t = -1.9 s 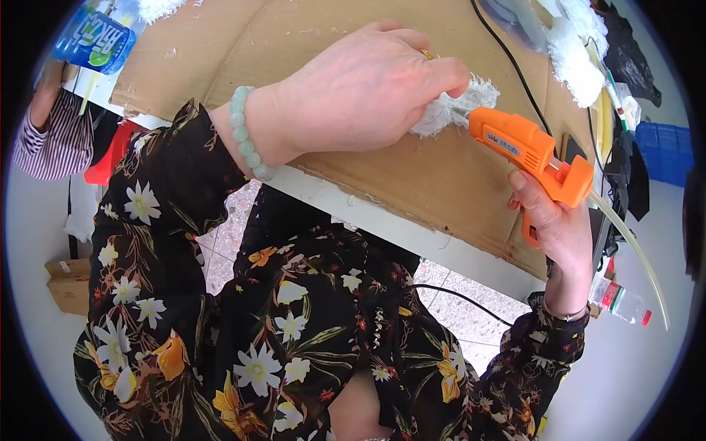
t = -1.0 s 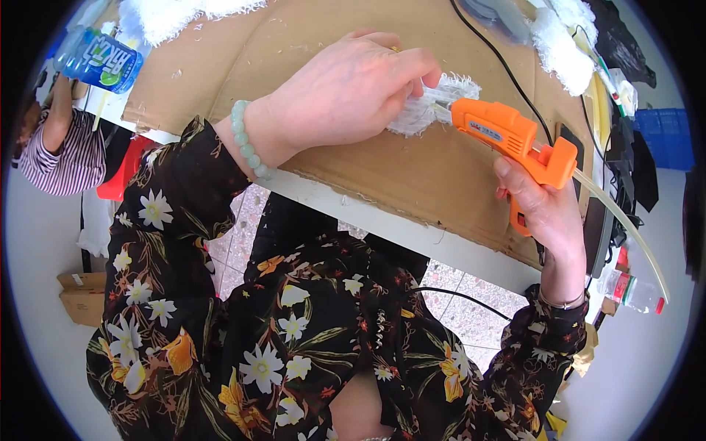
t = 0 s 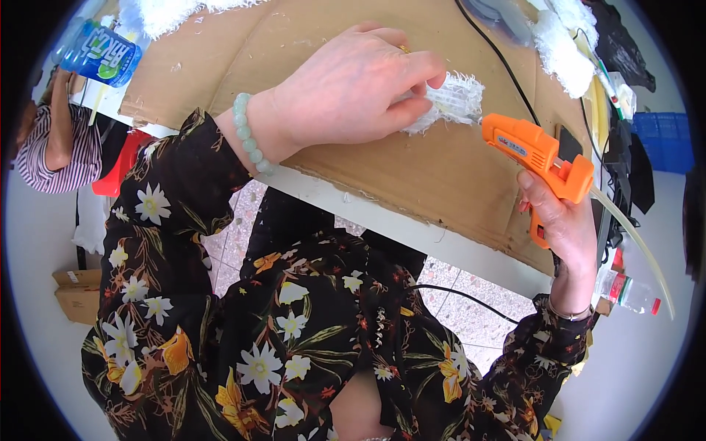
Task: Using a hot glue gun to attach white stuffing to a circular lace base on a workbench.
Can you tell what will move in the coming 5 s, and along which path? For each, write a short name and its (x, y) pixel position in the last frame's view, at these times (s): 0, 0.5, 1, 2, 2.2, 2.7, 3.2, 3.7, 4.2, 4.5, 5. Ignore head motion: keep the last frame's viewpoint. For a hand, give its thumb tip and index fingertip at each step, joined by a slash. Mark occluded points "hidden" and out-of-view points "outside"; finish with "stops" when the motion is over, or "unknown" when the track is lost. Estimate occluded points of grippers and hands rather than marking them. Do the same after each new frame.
orange hot glue gun: (537, 154) (578, 150) (573, 150) (544, 140) (534, 143) (506, 124) (495, 122) (495, 124) (501, 123) (492, 133) (493, 131)
white fluffy fabric piece: (448, 101) (455, 98) (446, 90) (373, 75) (373, 75) (405, 81) (400, 78) (395, 78) stops
left hand: (417, 92)/(426, 83) (441, 114)/(444, 93) (434, 77)/(434, 72) (363, 4)/outside (352, 116)/(358, 91) (373, 138)/(381, 117) (369, 136)/(372, 116) (366, 137)/(367, 120) (368, 142)/(369, 122) (357, 150)/(371, 121) (351, 146)/(366, 120)
right hand: (521, 179)/(522, 166) (580, 162)/(556, 180) (579, 163)/(550, 181) (548, 151)/(523, 171) (535, 157)/(511, 177) (498, 142)/(494, 139) (481, 147)/(484, 140) (480, 151)/(486, 147) (487, 149)/(496, 153) (478, 164)/(487, 165) (478, 160)/(487, 155)

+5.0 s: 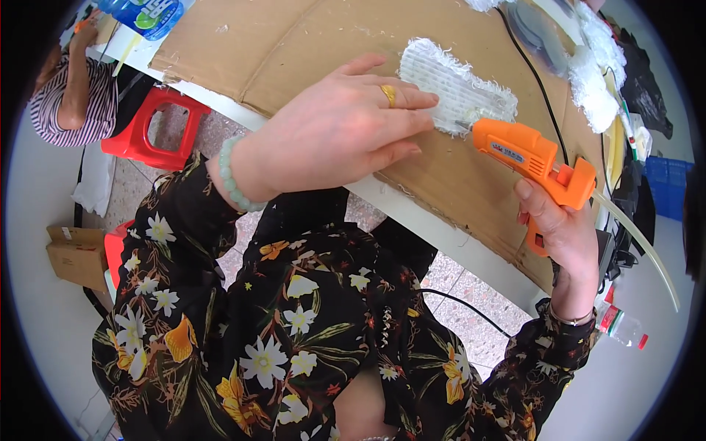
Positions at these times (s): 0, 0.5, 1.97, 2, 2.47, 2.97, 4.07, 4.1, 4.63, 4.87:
orange hot glue gun: (534, 158) (522, 162) (575, 139) (576, 139) (551, 139) (526, 115) (528, 100) (527, 99) (526, 97) (531, 94)
white fluffy fabric piece: (455, 90) (455, 101) (460, 81) (459, 80) (446, 93) (458, 103) (468, 102) (467, 101) (471, 101) (474, 100)
left hand: (402, 147)/(422, 125) (391, 74)/(421, 74) (440, 66)/(452, 42) (436, 62)/(449, 34) (424, 39)/(449, 23) (437, 46)/(438, 43) (450, 41)/(449, 43) stops
right hand: (518, 183)/(524, 179) (506, 191)/(512, 185) (579, 155)/(550, 176) (579, 154)/(550, 175) (549, 156)/(530, 171) (510, 131)/(509, 134) (511, 118)/(511, 122) (511, 118)/(510, 121) (512, 116)/(512, 119) (515, 114)/(515, 117)

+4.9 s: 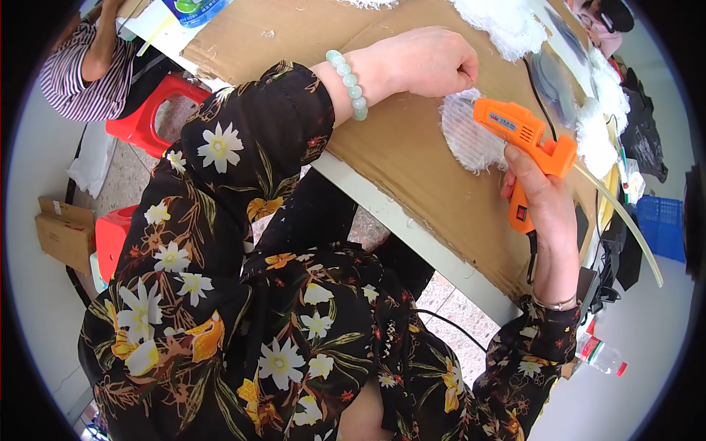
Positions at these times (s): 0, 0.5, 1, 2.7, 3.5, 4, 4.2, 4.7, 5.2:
orange hot glue gun: (525, 133) (533, 132) (530, 135) (531, 136) (531, 147) (535, 151) (535, 139) (543, 151) (554, 163)
white fluffy fabric piece: (472, 135) (478, 134) (479, 137) (481, 137) (480, 136) (476, 133) (480, 133) (483, 137) (491, 146)
right hand: (510, 149)/(508, 153) (520, 145)/(516, 146) (519, 152)/(517, 152) (521, 148)/(519, 155) (525, 163)/(522, 163) (525, 164)/(520, 169) (519, 150)/(518, 157) (536, 165)/(528, 168) (554, 166)/(535, 170)

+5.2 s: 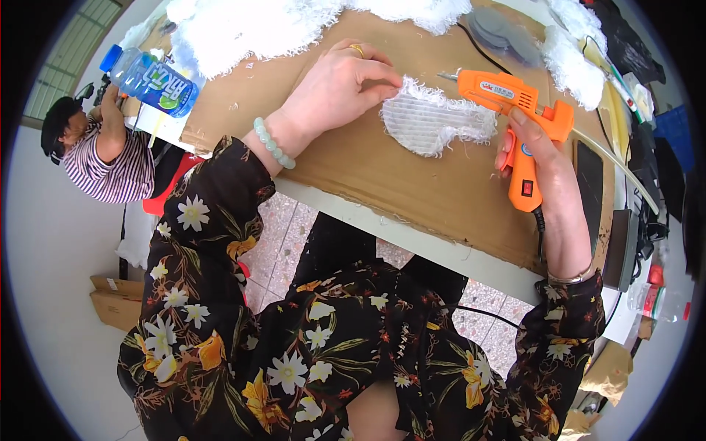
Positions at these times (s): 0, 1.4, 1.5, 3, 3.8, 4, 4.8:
orange hot glue gun: (515, 100) (454, 109) (451, 105) (456, 108) (448, 104) (455, 111) (492, 118)
white fluffy fabric piece: (432, 119) (403, 122) (401, 121) (405, 119) (404, 120) (402, 114) (411, 115)
left hand: (378, 89)/(384, 81) (366, 103)/(359, 102) (365, 101)/(359, 101) (363, 92)/(360, 94) (364, 94)/(364, 96) (363, 93)/(361, 95) (367, 91)/(373, 69)
right hand: (515, 104)/(501, 120) (442, 133)/(445, 123) (438, 131)/(444, 125) (443, 132)/(453, 133) (438, 123)/(446, 128) (445, 134)/(452, 132) (484, 134)/(484, 136)

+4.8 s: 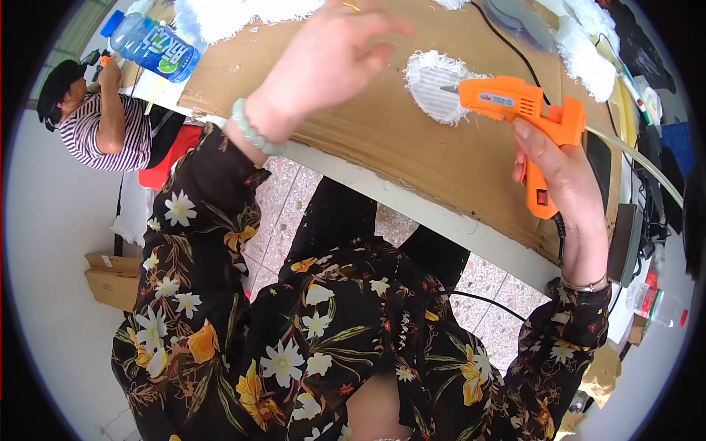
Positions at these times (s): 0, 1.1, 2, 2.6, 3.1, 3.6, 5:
orange hot glue gun: (523, 105) (492, 97) (504, 117) (511, 116) (505, 115) (518, 123) (532, 116)
white fluffy fabric piece: (441, 88) (437, 86) (449, 84) (447, 84) (449, 84) (464, 88) (464, 85)
left hand: (397, 58)/(405, 37) (405, 85)/(398, 77) (413, 81)/(401, 73) (385, 90)/(393, 74) (412, 100)/(422, 78) (417, 108)/(426, 95) (430, 103)/(438, 77)
right hand: (515, 119)/(512, 122) (476, 122)/(483, 116) (493, 141)/(497, 134) (502, 139)/(504, 134) (495, 137)/(498, 133) (508, 144)/(509, 138) (527, 131)/(525, 126)

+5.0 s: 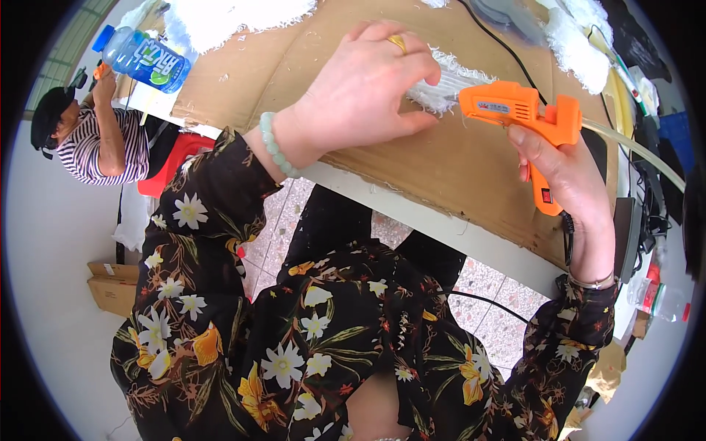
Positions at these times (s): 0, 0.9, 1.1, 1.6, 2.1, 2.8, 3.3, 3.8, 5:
orange hot glue gun: (521, 110) (509, 107) (511, 107) (518, 107) (564, 109) (553, 94) (532, 95) (513, 83) (465, 54)
white fluffy fabric piece: (452, 84) (451, 83) (454, 82) (455, 87) (460, 90) (429, 83) (435, 82) (418, 72) (420, 76)
left hand: (420, 102)/(427, 77) (430, 115)/(426, 87) (436, 113)/(432, 84) (430, 103)/(418, 93) (435, 99)/(417, 88) (422, 57)/(410, 49) (378, 80)/(386, 74) (362, 49)/(372, 40) (379, 57)/(390, 44)
right hand: (515, 125)/(514, 121) (502, 131)/(506, 120) (504, 134)/(508, 123) (514, 133)/(517, 125) (558, 125)/(553, 129) (555, 103)/(542, 125) (533, 100)/(516, 108) (505, 92)/(496, 101) (448, 65)/(457, 81)

